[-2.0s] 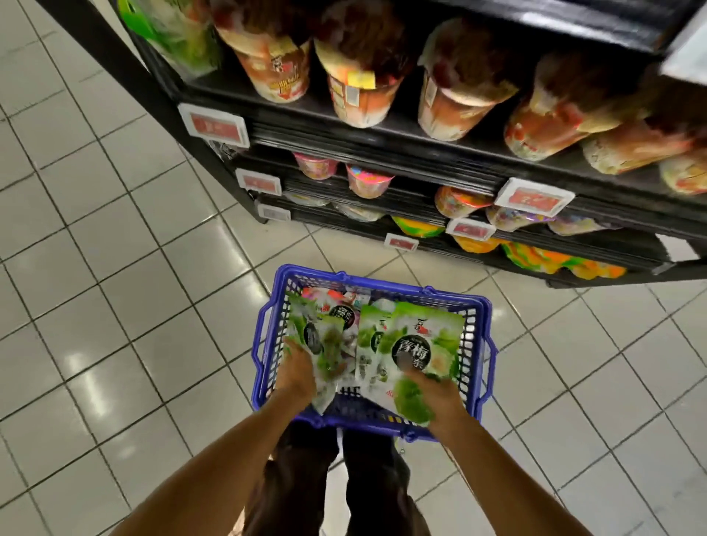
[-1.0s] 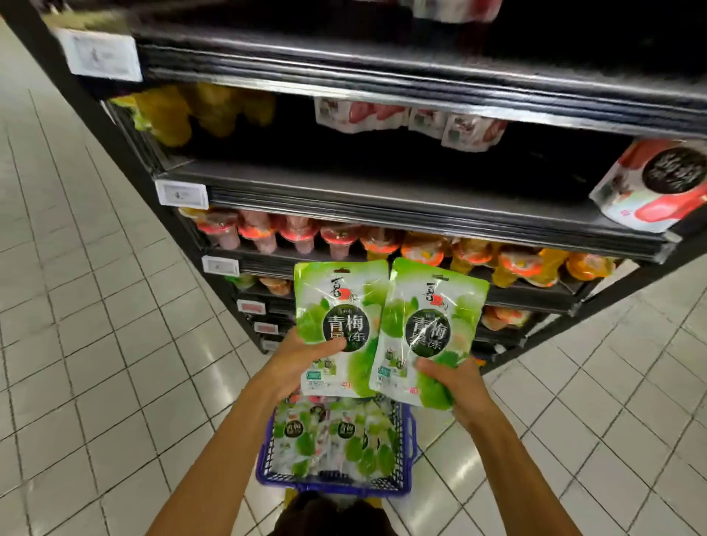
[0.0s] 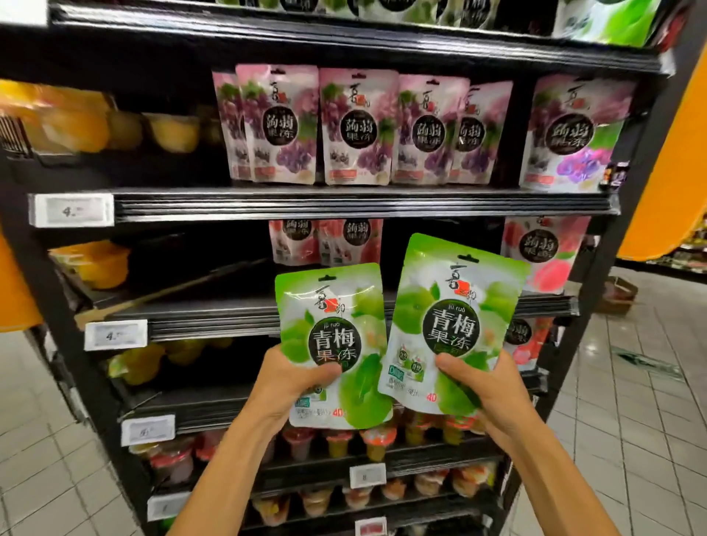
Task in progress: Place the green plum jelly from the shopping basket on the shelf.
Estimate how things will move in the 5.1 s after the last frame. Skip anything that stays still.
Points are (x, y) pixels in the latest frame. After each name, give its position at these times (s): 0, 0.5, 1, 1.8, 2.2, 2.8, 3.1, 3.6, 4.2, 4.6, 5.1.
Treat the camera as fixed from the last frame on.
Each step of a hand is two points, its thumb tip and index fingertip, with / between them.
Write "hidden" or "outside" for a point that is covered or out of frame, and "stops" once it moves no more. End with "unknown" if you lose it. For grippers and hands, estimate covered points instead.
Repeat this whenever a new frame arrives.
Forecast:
green plum jelly pouch: (452, 326) (520, 251) (622, 90) outside outside outside outside stops
green plum jelly pouch: (334, 346) (397, 264) (491, 134) (520, 100) (533, 93) (544, 74) (555, 35) outside outside stops
left hand: (343, 376)/(332, 349) (406, 289)/(388, 267) (491, 161)/(466, 141) (513, 126)/(495, 111) (527, 114)/(505, 104) (541, 96)/(512, 87) (551, 49)/(516, 62) outside (542, 39)/(539, 6) (543, 37)/(542, 7) (442, 146)/(463, 145)
right hand: (439, 366)/(442, 330) (509, 289)/(511, 261) (602, 121)/(600, 110) outside outside (590, 6)/outside (587, 6)/(565, 41) outside outside outside (512, 121)/(509, 115)

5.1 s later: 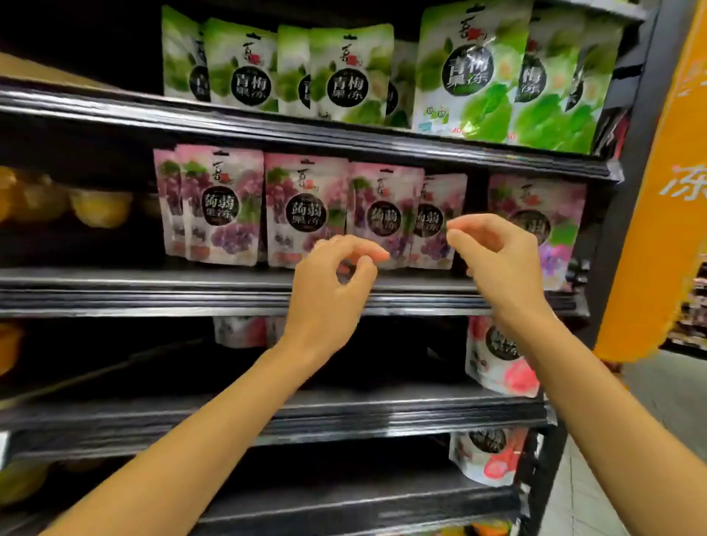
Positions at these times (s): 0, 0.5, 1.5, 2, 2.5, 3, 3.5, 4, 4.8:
green plum jelly pouch: hidden outside outside outside outside outside outside (391, 312) (447, 66)
green plum jelly pouch: hidden outside outside outside outside outside outside (151, 320) (273, 109)
left hand: (368, 257)/(390, 259) outside outside outside outside outside outside/(209, 533) (213, 358)/(242, 328) (288, 143)/(297, 151)
right hand: (448, 231)/(444, 225) outside outside outside outside outside outside (394, 357)/(398, 327) (432, 75)/(457, 81)

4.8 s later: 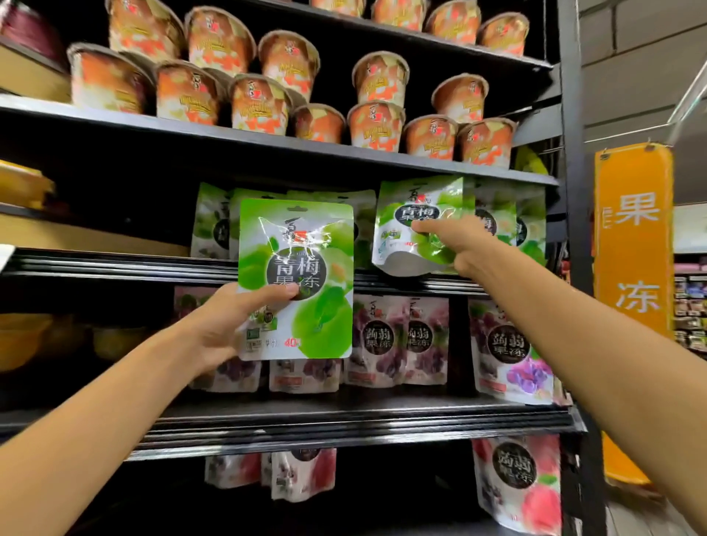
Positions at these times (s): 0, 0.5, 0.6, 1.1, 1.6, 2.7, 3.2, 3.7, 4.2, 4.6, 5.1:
green plum jelly pouch: (420, 224) (399, 219) (400, 220) (399, 219) (414, 212) stops
green plum jelly pouch: (295, 279) (298, 283) (296, 284) (313, 277) (333, 261) (360, 216) stops
left hand: (303, 295)/(306, 290) (308, 303)/(308, 297) (307, 305)/(306, 299) (324, 296)/(319, 291) (335, 266)/(336, 275) (359, 267)/(358, 242) (361, 269)/(361, 246) (315, 344)/(329, 337) outside unknown
right hand: (409, 226)/(429, 227) (390, 230)/(426, 222) (394, 236)/(431, 226) (412, 254)/(433, 239) (352, 259)/(350, 264) (392, 241)/(400, 224) (399, 245)/(405, 230) (403, 304)/(399, 293) outside unknown

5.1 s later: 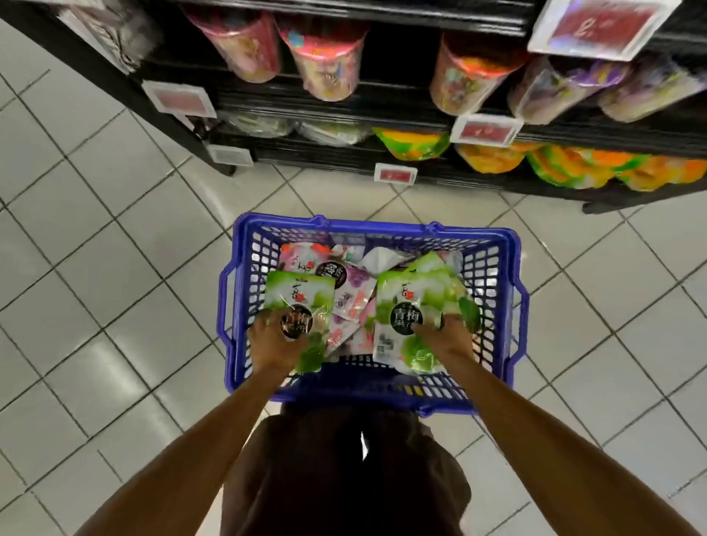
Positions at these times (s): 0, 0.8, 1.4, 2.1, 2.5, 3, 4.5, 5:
green plum jelly pouch: (297, 318) (320, 320) hidden hidden hidden hidden hidden hidden
left hand: (312, 338)/(290, 313) (338, 341)/(302, 309) unknown
right hand: (412, 325)/(442, 321) (408, 333)/(413, 329) unknown

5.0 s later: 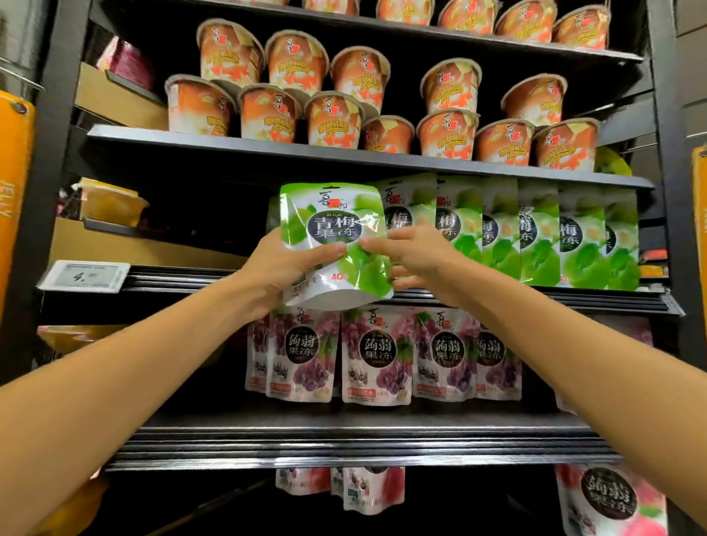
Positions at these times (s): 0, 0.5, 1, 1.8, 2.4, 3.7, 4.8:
green plum jelly pouch: (334, 243) (350, 224) (354, 214) (358, 221) (356, 211) stops
left hand: (348, 253)/(336, 238) (342, 250)/(341, 229) (348, 257)/(351, 232) (351, 272)/(347, 243) (342, 331)/(349, 309) unknown
right hand: (359, 237)/(366, 249) (359, 226)/(385, 221) (371, 220)/(381, 219) (381, 253)/(394, 242) (411, 323)/(406, 311) unknown

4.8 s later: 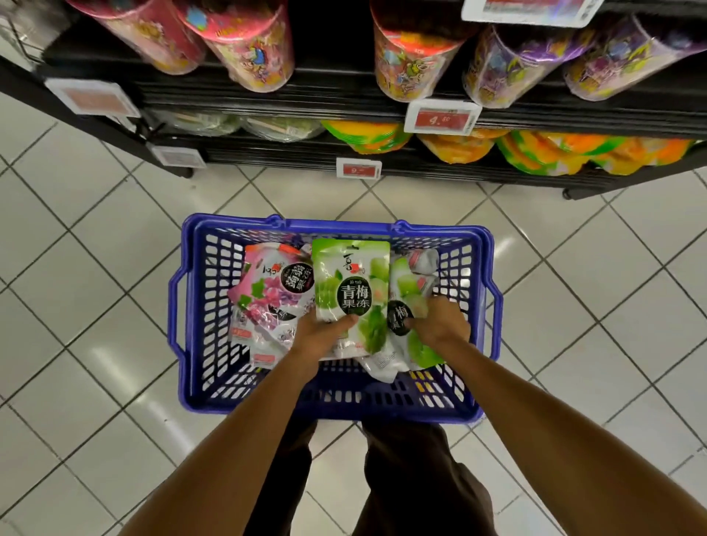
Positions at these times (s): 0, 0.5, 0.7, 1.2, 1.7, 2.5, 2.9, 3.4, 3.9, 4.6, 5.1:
green plum jelly pouch: (409, 315) (528, 310) hidden hidden hidden hidden hidden hidden hidden hidden hidden
green plum jelly pouch: (351, 296) (202, 327) hidden hidden hidden hidden hidden hidden hidden hidden hidden
left hand: (357, 317)/(347, 310) (191, 399)/(222, 327) unknown
right hand: (404, 321)/(421, 312) (504, 330)/(483, 322) unknown

